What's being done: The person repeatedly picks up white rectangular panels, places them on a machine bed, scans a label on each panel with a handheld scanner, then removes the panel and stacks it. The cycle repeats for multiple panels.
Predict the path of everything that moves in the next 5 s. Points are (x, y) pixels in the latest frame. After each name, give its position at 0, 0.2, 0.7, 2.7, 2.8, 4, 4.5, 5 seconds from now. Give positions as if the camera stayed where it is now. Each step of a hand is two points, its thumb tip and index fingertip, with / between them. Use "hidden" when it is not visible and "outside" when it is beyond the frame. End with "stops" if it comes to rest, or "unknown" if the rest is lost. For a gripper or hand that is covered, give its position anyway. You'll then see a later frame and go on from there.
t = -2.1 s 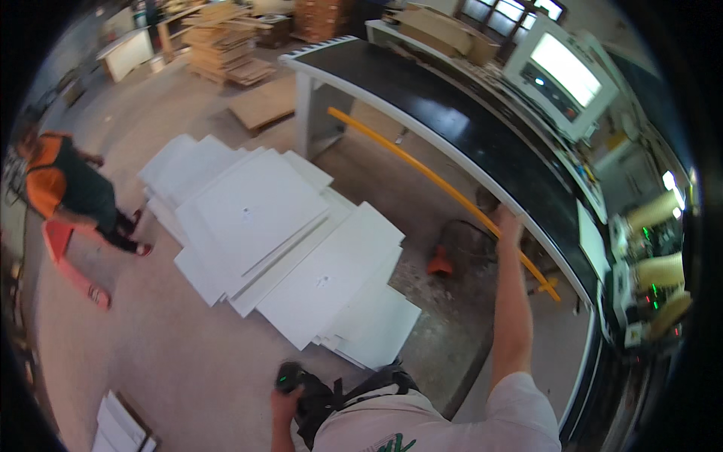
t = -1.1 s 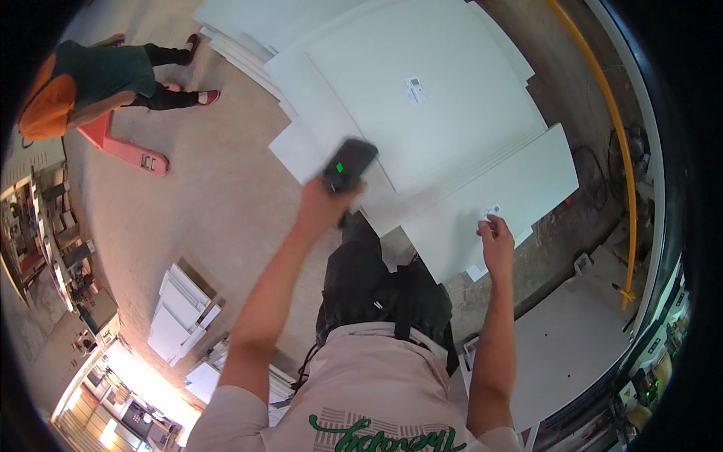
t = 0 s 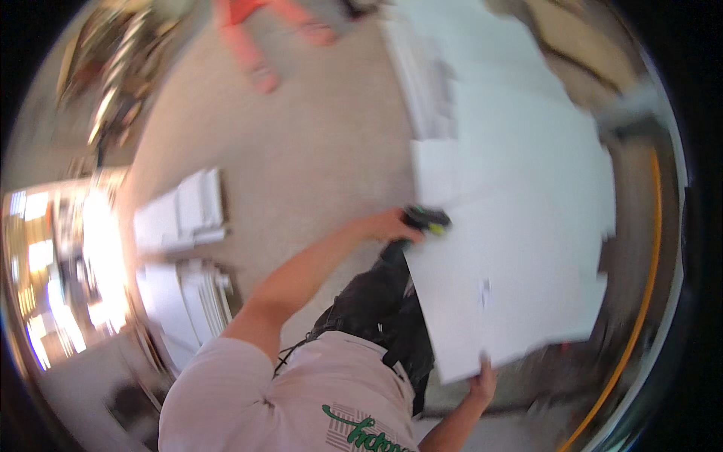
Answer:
black handheld barcode scanner: (425, 220) (384, 263) (233, 254) (171, 258) (171, 259) (169, 253) (159, 225) (172, 234)
square white panel with label: (497, 282) (450, 326) (257, 237) (179, 207) (177, 207) (214, 210) stops
left hand: (423, 240)/(424, 232) (387, 282)/(389, 276) (236, 253)/(244, 256) (167, 255)/(173, 258) (167, 256)/(174, 258) (166, 250)/(171, 253) (156, 230)/(161, 230) (171, 242)/(174, 243)
right hand: (485, 352)/(489, 346) (505, 377)/(516, 357) (327, 225)/(333, 217) (188, 204)/(192, 204) (188, 205)/(191, 205) (189, 223)/(194, 220) (205, 175)/(208, 176) (251, 307)/(252, 308)

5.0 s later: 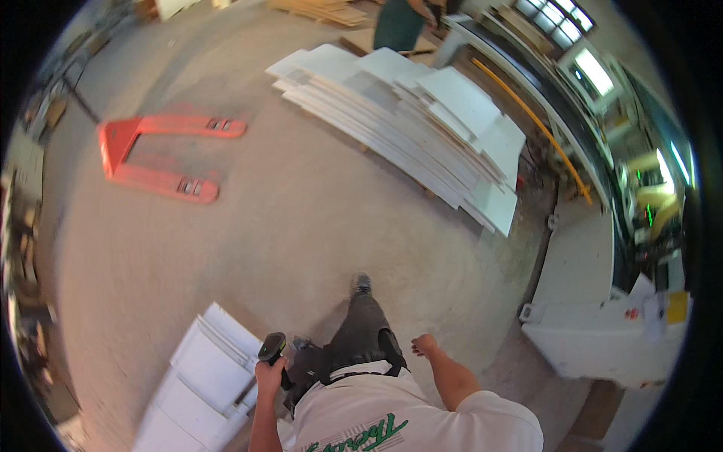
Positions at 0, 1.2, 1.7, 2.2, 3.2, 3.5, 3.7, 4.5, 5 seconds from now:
black handheld barcode scanner: (272, 349) (465, 140) (483, 133) (504, 141) (508, 142) (504, 148) (507, 142) (563, 170) (578, 187)
long white panel with label: (500, 145) (500, 145) (500, 145) (500, 145) (505, 148) (517, 146) (525, 151) (560, 169) (572, 195)
left hand: (283, 357)/(282, 360) (469, 146)/(461, 146) (483, 134)/(477, 132) (500, 139)/(499, 135) (505, 139)/(503, 136) (506, 149)/(498, 146) (509, 144)/(504, 145) (556, 172)/(554, 177) (567, 184)/(566, 189)
right hand: (409, 339)/(409, 342) (465, 260)/(463, 263) (496, 199)/(494, 204) (506, 189)/(501, 195) (502, 176)/(498, 182) (514, 178)/(507, 181) (533, 178)/(525, 180) (582, 233)/(584, 218) (586, 247)/(585, 237)

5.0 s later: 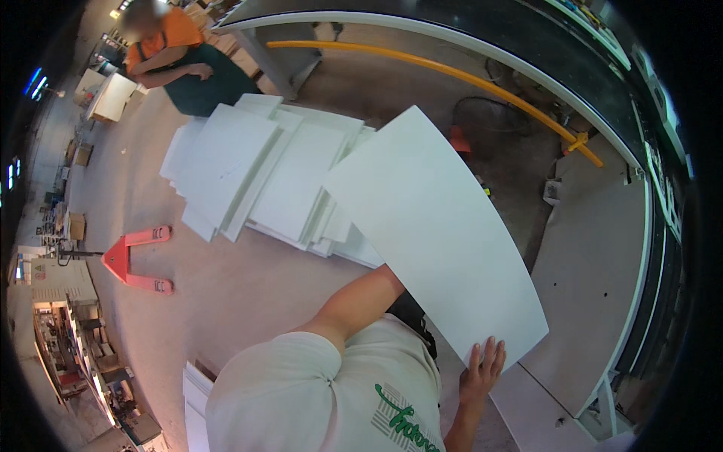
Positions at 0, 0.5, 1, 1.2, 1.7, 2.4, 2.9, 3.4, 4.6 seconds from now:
black handheld barcode scanner: (486, 190) (487, 111) (514, 85) (519, 113) (509, 65) (516, 76) (490, 62) (481, 46) (416, 34)
long white panel with label: (441, 237) (518, 187) (562, 75) (557, 81) (529, 46) (527, 36) (513, 26) (504, 19) (432, 9)
yellow air blow gun: (578, 142) (578, 142) (578, 142) (578, 142) (569, 152) (605, 150) (537, 61) (515, 34) (653, 163)
left hand: (434, 205)/(443, 210) (467, 134)/(473, 142) (522, 94)/(521, 101) (533, 123)/(524, 123) (518, 76)/(514, 86) (523, 85)/(520, 87) (500, 69)/(497, 67) (489, 53)/(487, 54) (425, 40)/(424, 46)
right hand: (483, 360)/(477, 344) (556, 280)/(555, 254) (591, 193)/(587, 164) (588, 152)/(573, 135) (567, 149)/(566, 155) (603, 150)/(599, 154) (537, 71)/(540, 74) (518, 46)/(518, 45) (648, 160)/(648, 167)

